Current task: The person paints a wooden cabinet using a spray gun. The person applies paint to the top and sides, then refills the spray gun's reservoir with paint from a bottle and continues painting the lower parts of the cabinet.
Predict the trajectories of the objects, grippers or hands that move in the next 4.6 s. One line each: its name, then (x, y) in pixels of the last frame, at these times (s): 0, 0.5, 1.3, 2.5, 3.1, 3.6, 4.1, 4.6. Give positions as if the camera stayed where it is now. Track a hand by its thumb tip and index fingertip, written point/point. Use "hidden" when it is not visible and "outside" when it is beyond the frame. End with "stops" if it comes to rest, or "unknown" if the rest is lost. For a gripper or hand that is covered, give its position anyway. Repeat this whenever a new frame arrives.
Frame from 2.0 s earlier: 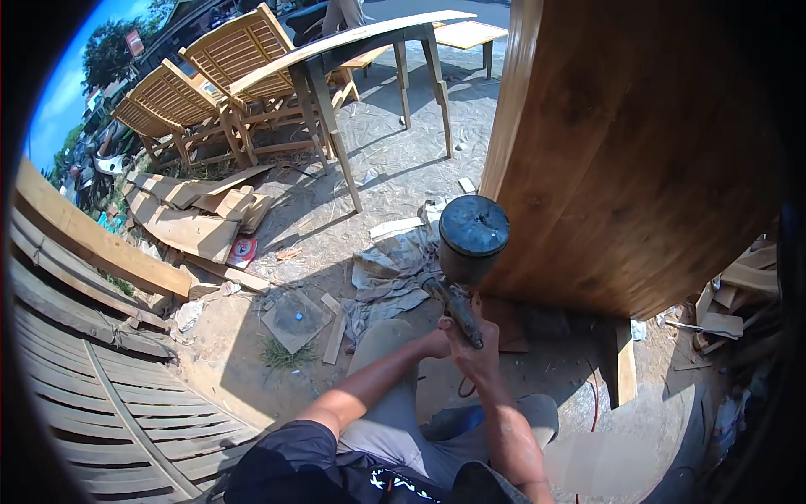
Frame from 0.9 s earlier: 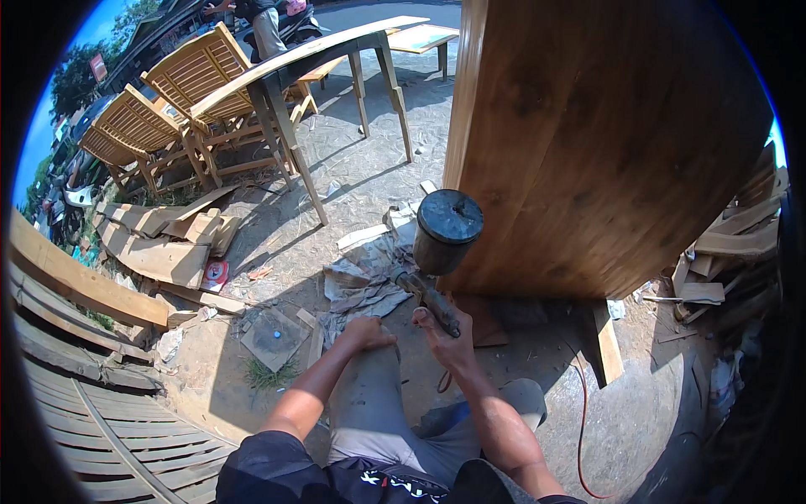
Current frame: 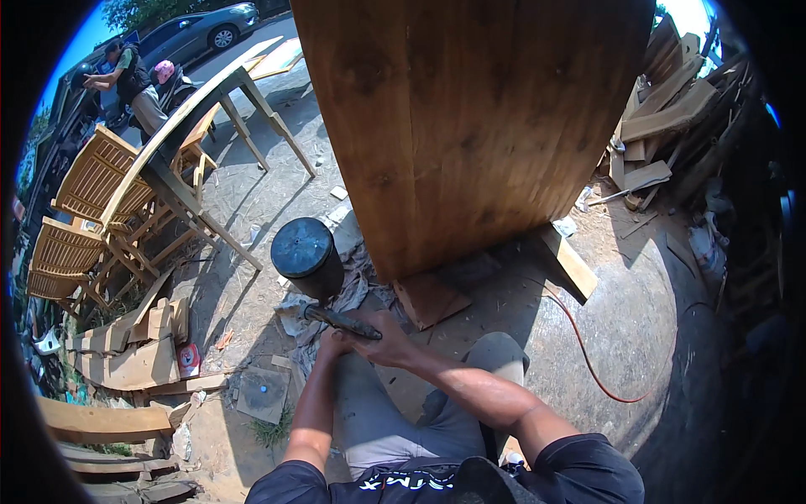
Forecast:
paint spray gun with dark cup: (317, 280) (311, 284) (305, 280) (314, 280) (310, 270) (335, 252) (319, 274) (308, 297)
right hand: (340, 336)/(338, 317) (333, 342)/(330, 323) (329, 341)/(330, 329) (334, 343)/(331, 323) (331, 334)/(334, 323) (341, 317)/(346, 310) (338, 336)/(336, 323) (338, 352)/(339, 340)

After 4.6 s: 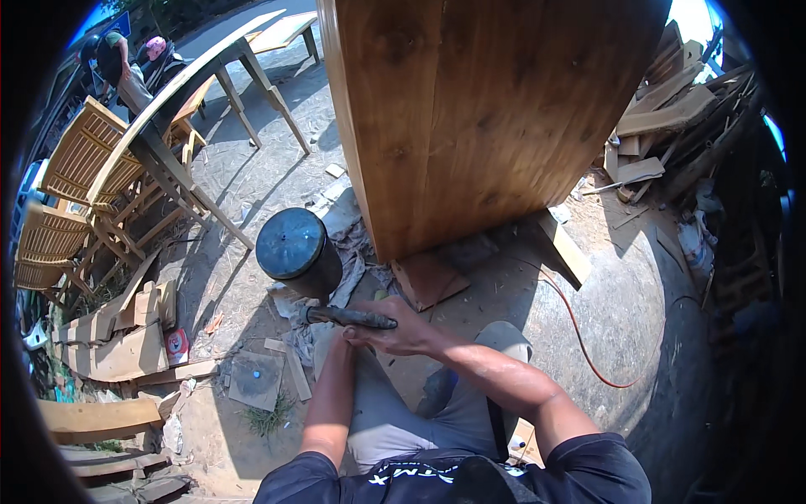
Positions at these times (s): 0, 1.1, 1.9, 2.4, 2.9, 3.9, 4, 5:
paint spray gun with dark cup: (312, 273) (468, 264) (460, 252) (476, 213) (539, 56) (593, 17) (575, 57) (441, 247)
right hand: (347, 334)/(345, 321) (455, 291)/(460, 298) (447, 275)/(452, 282) (463, 251)/(470, 258) (517, 106)/(521, 118) unknown

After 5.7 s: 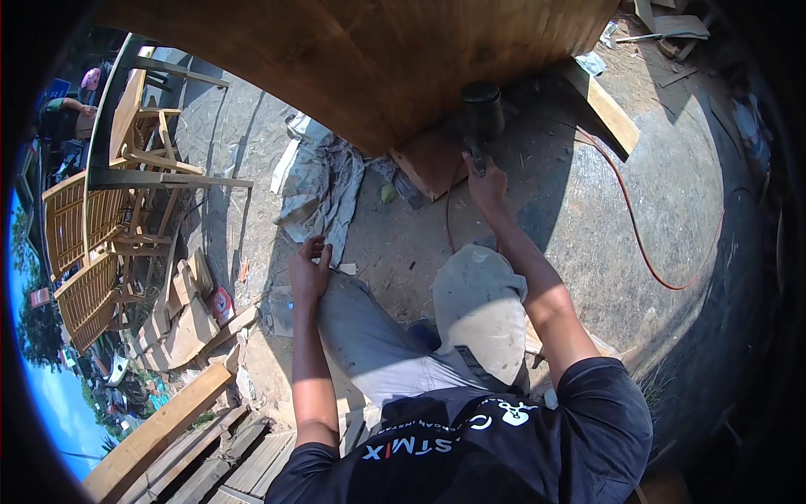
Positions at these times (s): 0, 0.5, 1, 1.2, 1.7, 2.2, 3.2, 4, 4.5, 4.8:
paint spray gun with dark cup: (480, 123) (511, 110) (672, 61) (697, 92) hidden hidden (378, 179) (201, 148) hidden hidden
left hand: (329, 246)/(322, 239) (368, 255)/(357, 248) (303, 298)/(295, 277) (255, 280)/(263, 268) (179, 202)/(186, 196) (187, 206)/(196, 201) (198, 315)/(200, 275) (185, 279)/(193, 255) (177, 253)/(187, 229) (174, 247)/(184, 221)
right hand: (462, 155)/(473, 159) (500, 163)/(496, 176) (640, 120)/(604, 160) (623, 132)/(569, 214) unknown

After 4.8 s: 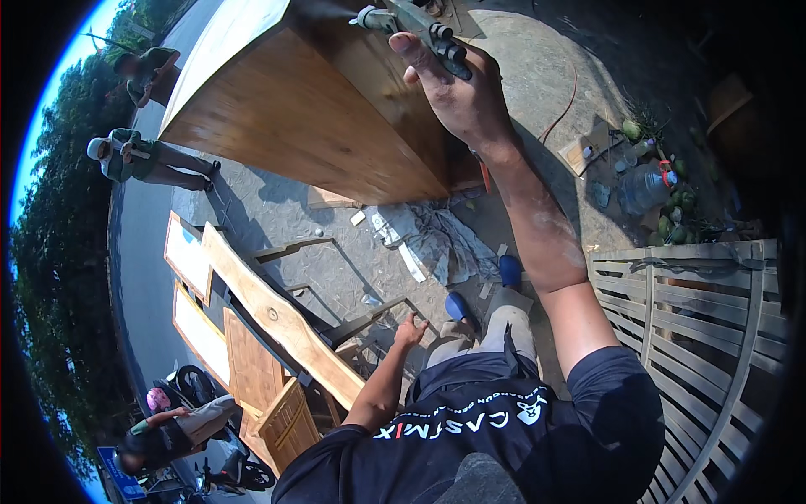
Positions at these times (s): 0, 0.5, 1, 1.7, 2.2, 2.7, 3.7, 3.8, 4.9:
paint spray gun with dark cup: (409, 23) (456, 116) (476, 185) (472, 149) (480, 148) (477, 154) (474, 107) (475, 110) (475, 117)
left hand: (429, 322)/(415, 312) (434, 331)/(421, 321) (465, 368)/(446, 352) (465, 369)/(449, 353) (470, 373)/(452, 358) (473, 371)/(457, 355) (478, 367)/(456, 352) (479, 367)/(457, 351) (486, 367)/(465, 353)
right hand: (395, 53)/(404, 55) (445, 159)/(451, 166) (468, 205)/(472, 209) (469, 169)/(470, 174) (473, 165)/(475, 168) (475, 173)/(479, 180) (471, 127)/(474, 140) (472, 130)/(474, 143) (474, 135)/(476, 139)

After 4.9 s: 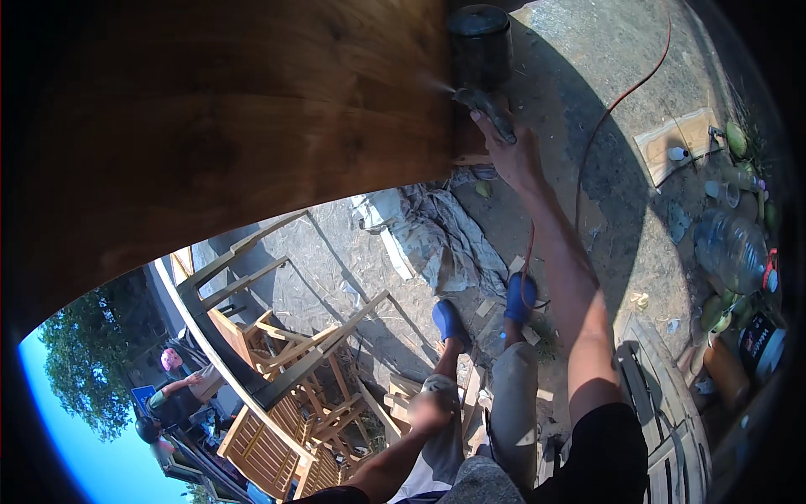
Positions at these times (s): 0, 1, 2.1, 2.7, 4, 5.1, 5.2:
paint spray gun with dark cup: (481, 72) (489, 47) outside hidden hidden hidden hidden
left hand: (452, 417)/(436, 390) (473, 365)/(467, 331) (462, 355)/(444, 330) (437, 360)/(414, 336) (728, 181)/(705, 109) unknown
right hand: (474, 116)/(481, 118) (477, 85)/(484, 92) (490, 67)/(511, 81) unknown

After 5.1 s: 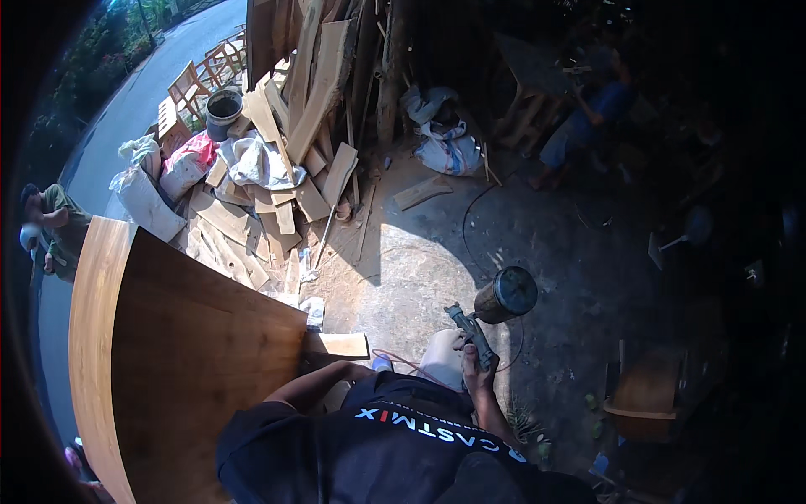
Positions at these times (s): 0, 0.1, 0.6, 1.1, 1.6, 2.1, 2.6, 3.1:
paint spray gun with dark cup: (491, 309) (504, 292) (465, 174) (428, 125) (397, 96) (362, 92) (356, 106) (368, 130)
left hand: (378, 378)/(377, 377) (382, 357)/(382, 359) (402, 278)/(395, 281) (417, 215)/(411, 219) (394, 142)/(390, 150) (470, 2)/outside (419, 49)/(408, 55) (453, 185)/(443, 193)
right hand: (465, 343)/(461, 338) (473, 321)/(468, 319) (461, 209)/(461, 213) (435, 145)/(431, 152) (404, 109)/(401, 118) (384, 105)/(387, 113) (391, 118)/(391, 124) (403, 137)/(397, 140)

